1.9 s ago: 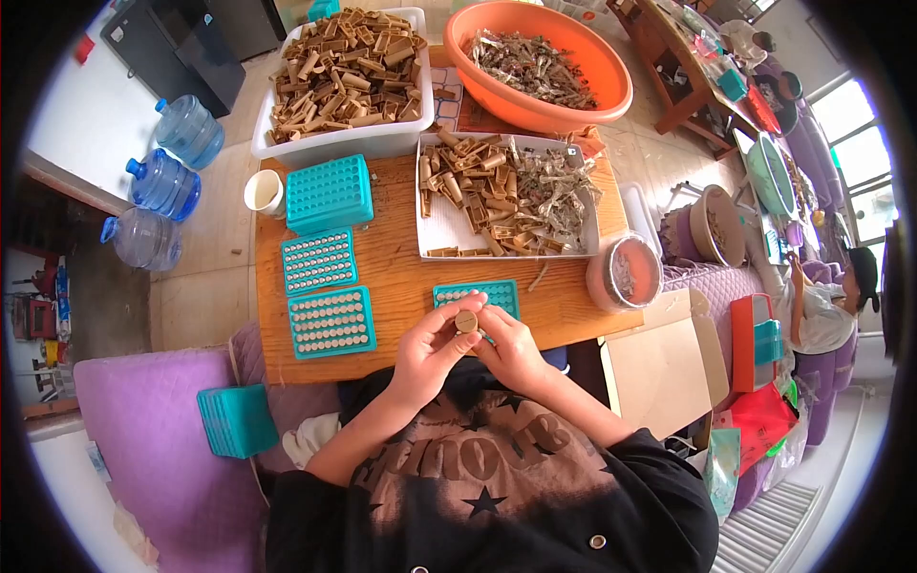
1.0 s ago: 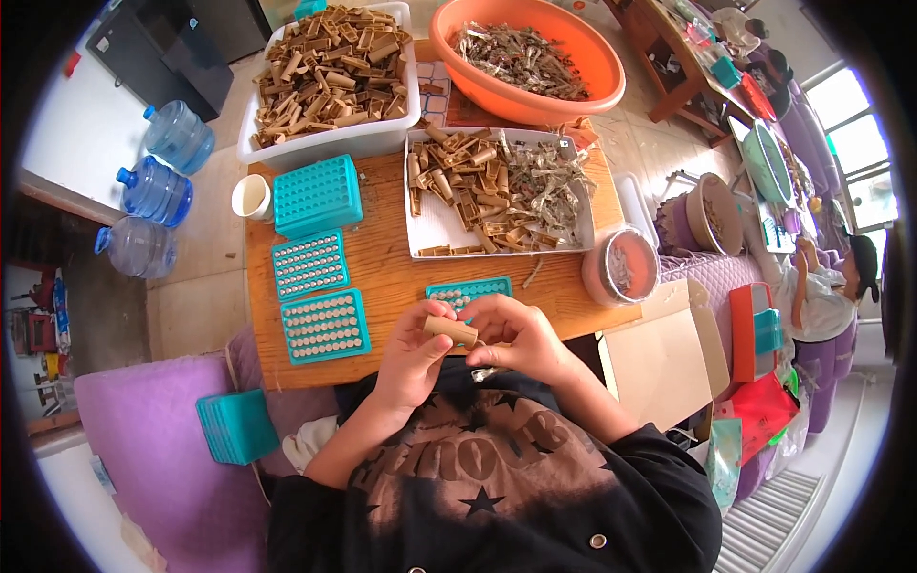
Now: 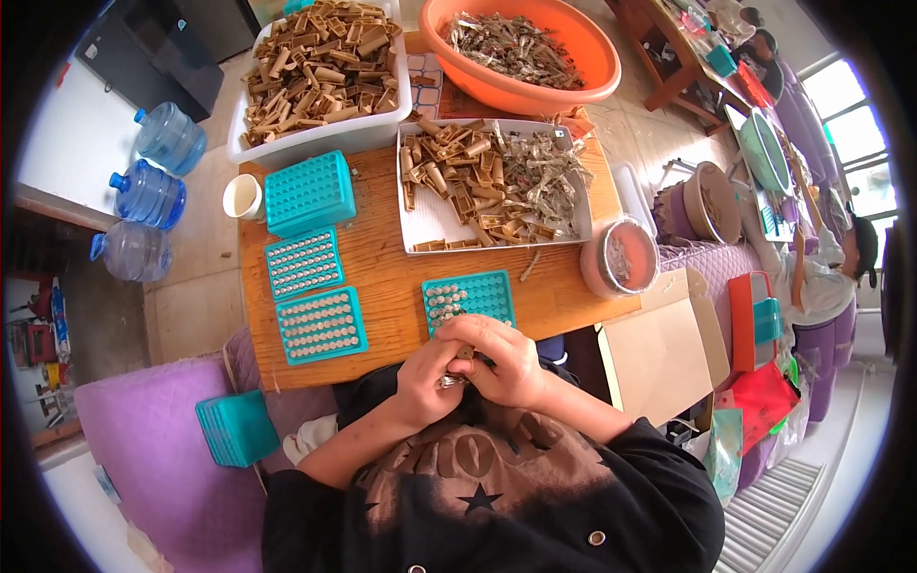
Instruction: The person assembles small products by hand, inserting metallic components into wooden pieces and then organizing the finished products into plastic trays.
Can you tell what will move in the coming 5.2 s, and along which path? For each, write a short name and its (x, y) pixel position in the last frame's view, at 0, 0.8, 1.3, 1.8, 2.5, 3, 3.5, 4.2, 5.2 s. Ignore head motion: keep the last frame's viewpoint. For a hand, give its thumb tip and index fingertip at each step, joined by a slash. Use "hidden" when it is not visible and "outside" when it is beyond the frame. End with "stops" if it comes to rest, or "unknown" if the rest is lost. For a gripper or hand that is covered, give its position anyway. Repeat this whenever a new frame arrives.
tan cylindrical casing with wire: (463, 354) (418, 338) (428, 344) (460, 333) (472, 337) (480, 337) hidden hidden hidden
bundled LED wire component: (530, 265) (530, 265) (530, 265) (530, 265) (530, 265) (530, 265) (530, 265) (530, 265) (525, 283)
left hand: (458, 364)/(467, 335) (418, 340)/(434, 353) (421, 326)/(445, 332) (455, 329)/(485, 312) (465, 328)/(493, 309) (473, 323)/(498, 324) (485, 229)/(485, 210) (451, 385)/(460, 379) (423, 357)/(429, 341)
right hand: (447, 366)/(448, 329) (612, 252)/(612, 241) (611, 253)/(613, 249) (610, 267)/(608, 258) (489, 326)/(492, 316) (498, 326)/(499, 311) (668, 239)/(669, 236) (610, 233)/(609, 223) (539, 266)/(545, 261)

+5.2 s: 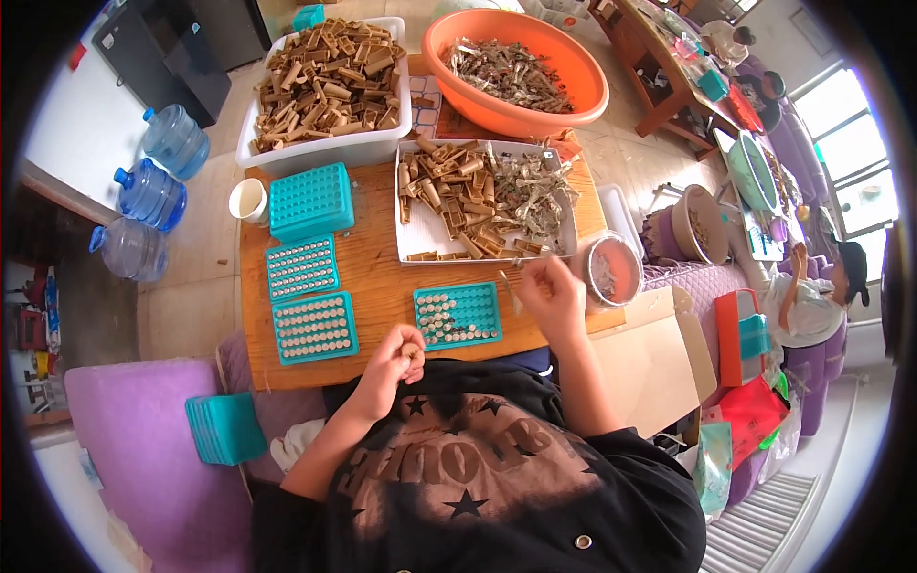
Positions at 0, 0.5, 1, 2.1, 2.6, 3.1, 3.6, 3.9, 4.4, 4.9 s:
tan half-shell casing: (408, 350) (431, 331) (437, 322) (451, 337) (440, 320) (424, 323) (403, 320) (405, 321) (415, 326) (405, 324)
bundled LED wire component: (513, 294) (495, 334) (481, 347) (451, 375) (465, 342) (445, 371) (421, 354) (422, 355) (422, 354) (415, 363)
left hand: (413, 358)/(420, 344) (454, 323)/(461, 323) (434, 315)/(449, 309) (457, 347)/(460, 319) (432, 320)/(433, 297) (424, 332)/(413, 322) (386, 311)/(396, 298) (388, 312)/(396, 297) (405, 316)/(410, 299) (394, 317)/(403, 303)
right hand: (527, 278)/(532, 273) (475, 331)/(478, 316) (477, 328)/(479, 317) (466, 336)/(461, 322) (459, 338)/(466, 301) (444, 351)/(441, 325) (446, 301)/(442, 292) (441, 301)/(440, 295) (426, 316)/(421, 305) (435, 303)/(431, 287)

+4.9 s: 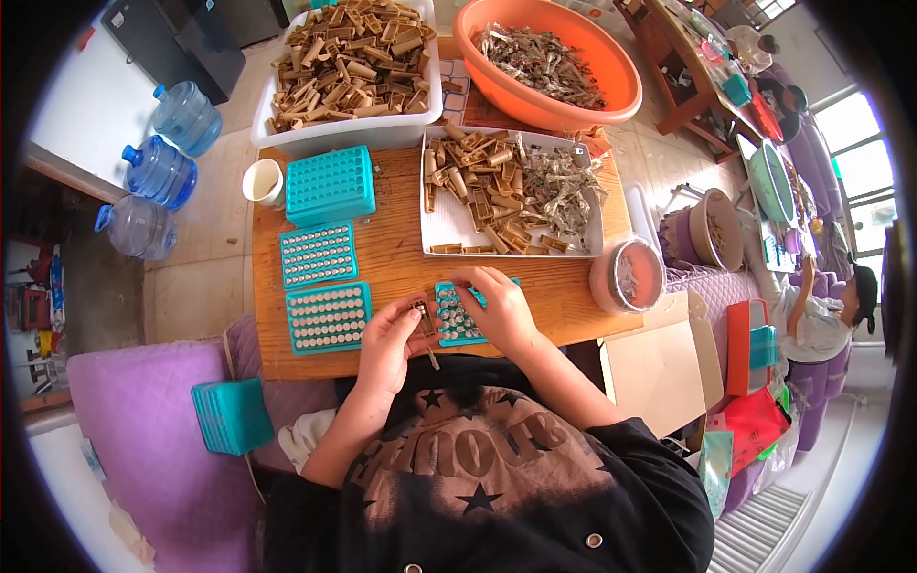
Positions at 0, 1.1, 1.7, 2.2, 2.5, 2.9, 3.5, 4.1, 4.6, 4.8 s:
tan half-shell casing: (424, 318) (433, 320) (438, 321) (444, 316) (438, 316) (434, 313) (440, 307) (444, 318) (443, 323) (446, 327)
bundled LED wire component: (433, 358) (435, 356) (438, 352) (454, 360) (450, 358) (444, 348) hidden hidden hidden hidden
tan half-shell cover: hidden hidden hidden hidden (522, 233) (544, 229) (447, 304) (445, 316) (445, 321) (448, 324)
left hand: (414, 311)/(423, 296) (430, 315)/(434, 294) (439, 324)/(441, 297) (430, 319)/(440, 298) (422, 313)/(432, 294) (416, 309)/(426, 290) (430, 313)/(431, 290) (453, 329)/(450, 299) (458, 341)/(457, 309) (459, 343)/(457, 310)
right hand: (457, 298)/(454, 281) (447, 311)/(447, 298) (444, 307)/(440, 284) (450, 312)/(441, 288) (520, 236)/(525, 227) (531, 232)/(538, 217) (453, 324)/(456, 296) (446, 340)/(444, 313) (459, 339)/(461, 307) (463, 343)/(461, 297)

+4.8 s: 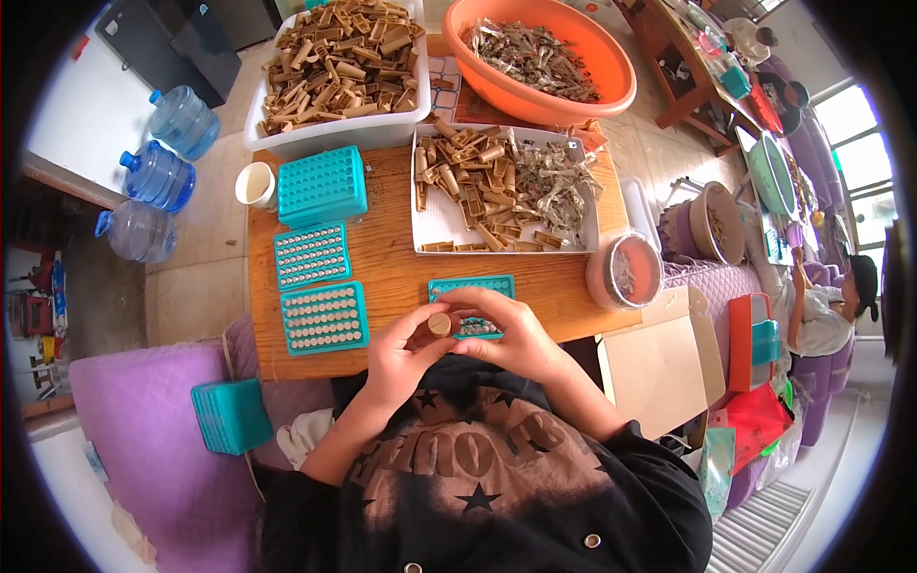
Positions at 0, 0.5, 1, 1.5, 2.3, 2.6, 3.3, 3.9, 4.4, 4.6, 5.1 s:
tan half-shell casing: (437, 327) (443, 321) (448, 335) (467, 362) (442, 369) (445, 358) (458, 327) (458, 325) (454, 328) (459, 325) (685, 223)
bundled LED wire component: hidden hidden (502, 373) (486, 406) hidden hidden hidden hidden hidden hidden hidden
tan half-shell cover: (438, 324) (444, 318) (448, 334) (467, 361) (442, 369) (445, 358) (458, 327) (458, 325) (454, 328) (459, 325) (685, 223)
left hand: (451, 342)/(448, 309) (450, 330)/(438, 299) (446, 350)/(447, 316) (466, 370)/(475, 343) (466, 382)/(464, 367) (471, 373)/(466, 362) (453, 332)/(476, 329) (464, 336)/(473, 333) (461, 338)/(460, 318) (467, 337)/(468, 322) (440, 241)/(443, 224)
right hand: (453, 343)/(451, 296) (439, 331)/(433, 298) (459, 346)/(451, 316) (456, 377)/(445, 335) (624, 266)/(620, 254) (618, 272)/(617, 258) (486, 330)/(491, 324) (485, 325)/(490, 319) (476, 329)/(482, 319) (482, 325)/(486, 317) (691, 237)/(696, 228)

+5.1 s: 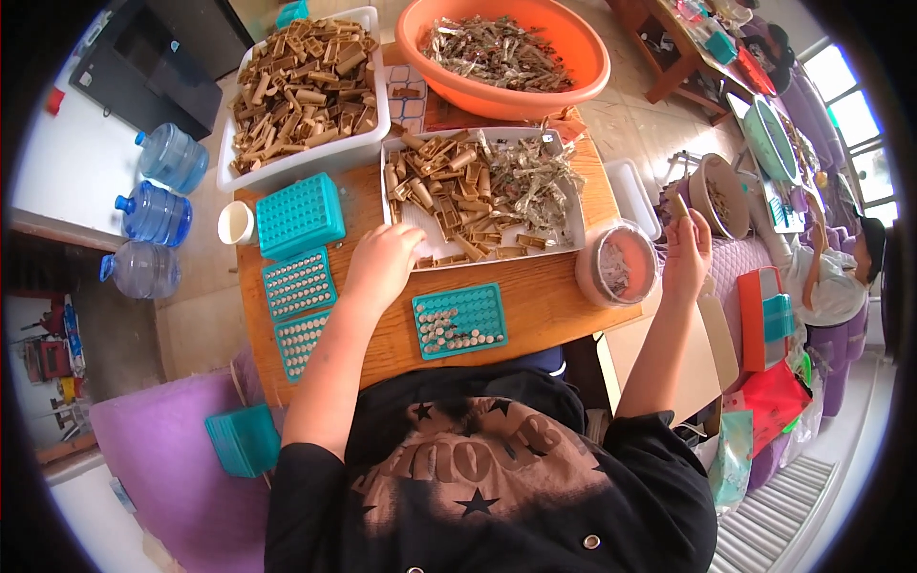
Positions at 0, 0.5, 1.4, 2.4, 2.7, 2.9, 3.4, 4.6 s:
tan half-shell casing: (421, 262) (413, 241) (404, 335) (410, 342) (420, 337) (420, 335) (428, 356) (423, 337)
bundled LED wire component: hidden hidden (524, 265) (461, 339) (453, 343) (446, 338) (444, 368) (451, 368)
left hand: (420, 257)/(421, 239) (408, 244)/(407, 232) (438, 334)/(434, 317) (446, 344)/(444, 328) (433, 338)/(441, 317) (418, 338)/(432, 312) (438, 372)/(424, 340) (423, 343)/(403, 342)
right hand: (685, 221)/(691, 211) (653, 218)/(655, 212) (532, 264)/(533, 257) (464, 349)/(461, 324) (462, 341)/(464, 323) (456, 345)/(457, 337) (445, 363)/(448, 357) (444, 352)/(441, 326)

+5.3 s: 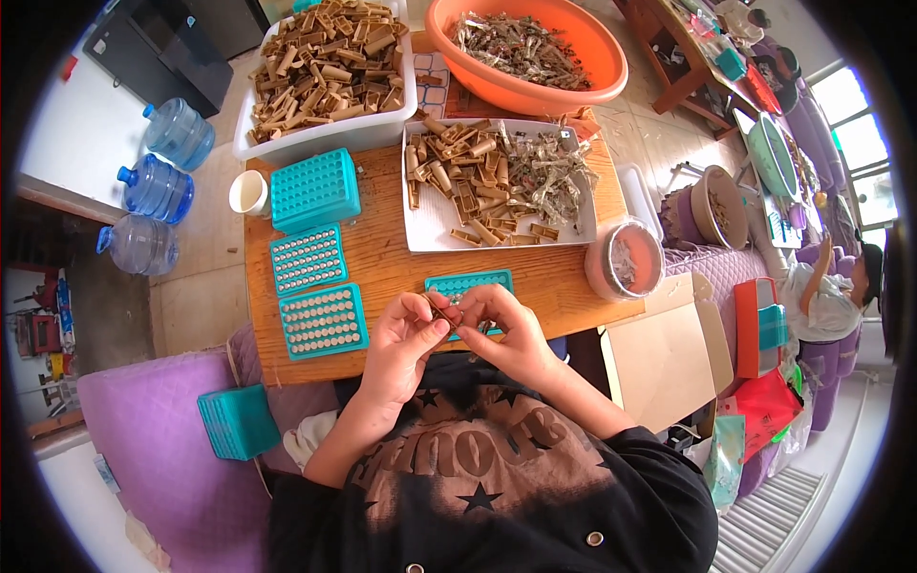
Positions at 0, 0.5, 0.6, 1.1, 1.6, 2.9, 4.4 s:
tan half-shell casing: (440, 318) (452, 323) (451, 325) (457, 333) (454, 325) (434, 327) (450, 325)
bundled LED wire component: (470, 332) hidden hidden hidden (480, 386) (447, 363) (466, 373)
left hand: (443, 325)/(424, 320) (453, 335)/(434, 325) (455, 339)/(435, 329) (465, 356)/(442, 344) (458, 345)/(439, 340) (418, 318)/(429, 292) (435, 313)/(458, 297)
right hand: (460, 332)/(463, 307) (459, 346)/(459, 330) (462, 351)/(460, 337) (468, 363)/(470, 355) (462, 357)/(467, 351) (491, 321)/(487, 312) (507, 328)/(505, 315)

